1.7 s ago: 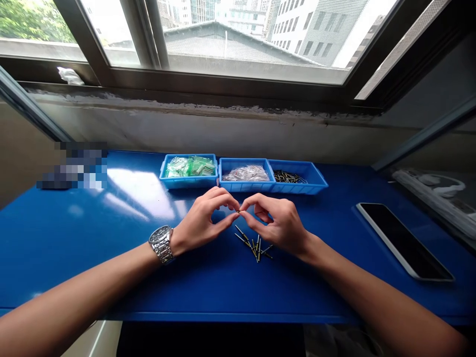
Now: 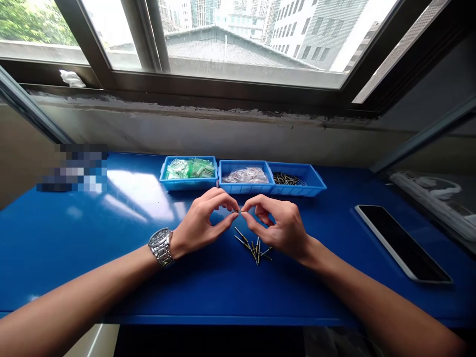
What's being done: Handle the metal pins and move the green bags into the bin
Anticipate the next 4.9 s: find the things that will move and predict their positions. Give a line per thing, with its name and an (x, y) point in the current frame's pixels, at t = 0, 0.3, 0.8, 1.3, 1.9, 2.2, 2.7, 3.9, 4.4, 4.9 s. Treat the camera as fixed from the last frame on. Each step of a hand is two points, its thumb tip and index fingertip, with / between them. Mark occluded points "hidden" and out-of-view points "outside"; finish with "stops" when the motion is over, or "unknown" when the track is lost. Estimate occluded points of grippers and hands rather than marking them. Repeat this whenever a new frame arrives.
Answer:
black and gold metal pin: (254, 253) (254, 253) (254, 253) (254, 253) (254, 253) (254, 253) (254, 233) (239, 216) stops
right hand: (244, 215)/(244, 213) (245, 216)/(245, 214) (245, 213)/(244, 212) (244, 218)/(244, 217) (277, 190)/(277, 190) (262, 241)/(261, 239) (259, 232)/(265, 236) (243, 219)/(242, 217) (244, 214)/(244, 213) (246, 215)/(246, 215)

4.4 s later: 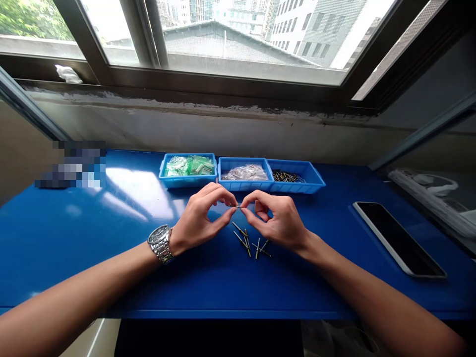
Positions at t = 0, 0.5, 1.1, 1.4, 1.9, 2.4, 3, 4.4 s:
black and gold metal pin: (238, 207) (240, 210) (239, 208) (239, 212) (238, 208) (240, 209) (278, 177) hidden
black and gold metal pin: (257, 248) (257, 248) (257, 248) (257, 248) (257, 248) (257, 248) (257, 248) (239, 208)
right hand: (243, 211)/(243, 210) (245, 212)/(245, 212) (244, 211)/(244, 210) (242, 216)/(243, 213) (243, 212)/(243, 211) (244, 213)/(245, 213) (278, 180)/(279, 180) (243, 213)/(244, 212)

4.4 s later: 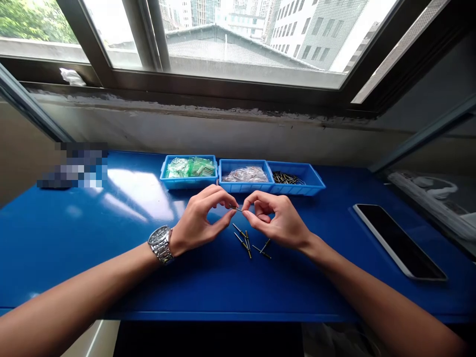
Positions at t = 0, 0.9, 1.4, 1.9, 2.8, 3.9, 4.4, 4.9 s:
black and gold metal pin: (239, 209) (237, 210) (239, 217) (238, 211) (239, 210) (283, 178) hidden hidden
black and gold metal pin: (248, 239) (248, 239) (248, 239) (248, 239) (248, 239) (248, 239) (248, 237) (243, 219)
left hand: (235, 210)/(238, 209) (236, 211)/(238, 209) (239, 220)/(241, 219) (236, 212)/(239, 210) (236, 213)/(238, 211) (233, 206)/(238, 206) (234, 208)/(239, 207) (234, 212)/(240, 206)
right hand: (243, 215)/(244, 214) (240, 214)/(241, 211) (242, 220)/(242, 217) (242, 216)/(242, 213) (243, 215)/(242, 213) (283, 178)/(285, 179) (252, 242)/(259, 244) (250, 222)/(252, 223)

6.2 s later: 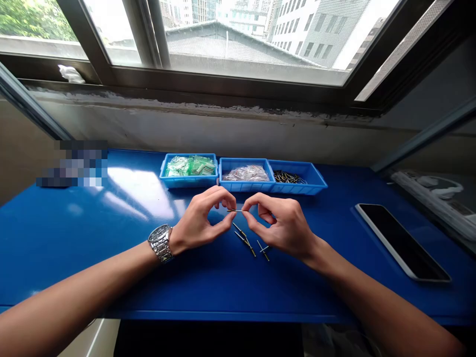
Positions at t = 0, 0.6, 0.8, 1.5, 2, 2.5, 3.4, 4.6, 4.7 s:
black and gold metal pin: (264, 249) (264, 249) (264, 249) (264, 249) (264, 249) (264, 249) (264, 249) (244, 216) (241, 215)
left hand: (234, 213)/(236, 211) (238, 217)/(239, 215) (238, 217)/(240, 216) (239, 216)/(240, 216) (236, 212)/(238, 210) (240, 219)/(241, 219) (235, 207)/(240, 201) (244, 222)/(244, 215) (244, 220)/(243, 216)
right hand: (246, 214)/(244, 213) (243, 218)/(242, 216) (244, 217)/(243, 216) (243, 218)/(243, 216) (243, 216)/(242, 214) (242, 220)/(242, 218) (276, 186)/(280, 188) (246, 215)/(246, 212) (244, 217)/(243, 213)

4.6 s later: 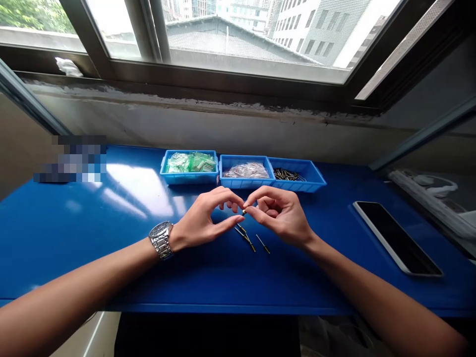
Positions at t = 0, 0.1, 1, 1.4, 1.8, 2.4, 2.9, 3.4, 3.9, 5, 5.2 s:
left hand: (244, 218)/(245, 211) (245, 216)/(244, 212) (236, 206)/(238, 206) (238, 209)/(241, 208) (236, 209)/(240, 205) (238, 210)/(240, 207) (236, 207)/(239, 205) (238, 210)/(240, 208) (239, 210)/(242, 207) (233, 199)/(238, 199) (233, 201)/(239, 200)
right hand: (246, 211)/(246, 208) (244, 213)/(244, 209) (246, 207)/(245, 206) (245, 211)/(245, 209) (241, 212)/(241, 209) (246, 210)/(247, 208) (245, 210)/(246, 208) (246, 210)/(247, 209) (246, 211)/(247, 210) (266, 218)/(261, 217) (267, 242)/(258, 243)

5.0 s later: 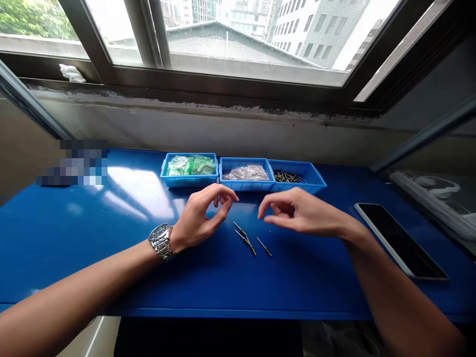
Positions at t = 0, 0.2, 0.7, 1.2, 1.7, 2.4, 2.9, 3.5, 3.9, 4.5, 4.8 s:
black and gold metal pin: (265, 247) (265, 247) (259, 236) (241, 213) (239, 211) (239, 210) (240, 214) (239, 207) (240, 210) stops
left hand: (232, 202)/(238, 202) (233, 204)/(239, 203) (234, 207)/(240, 208) (238, 215)/(239, 214) (236, 213)/(238, 210) (235, 210)/(236, 209) (237, 215)/(240, 214) (236, 208)/(238, 208) (237, 212)/(239, 211) stops
right hand: (266, 220)/(261, 219) (267, 245)/(258, 246) (267, 237)/(269, 241) (246, 217)/(248, 217) (245, 214)/(243, 211) (244, 215)/(243, 213) (245, 216)/(244, 216) (245, 210)/(245, 211) (246, 213)/(245, 212) stops

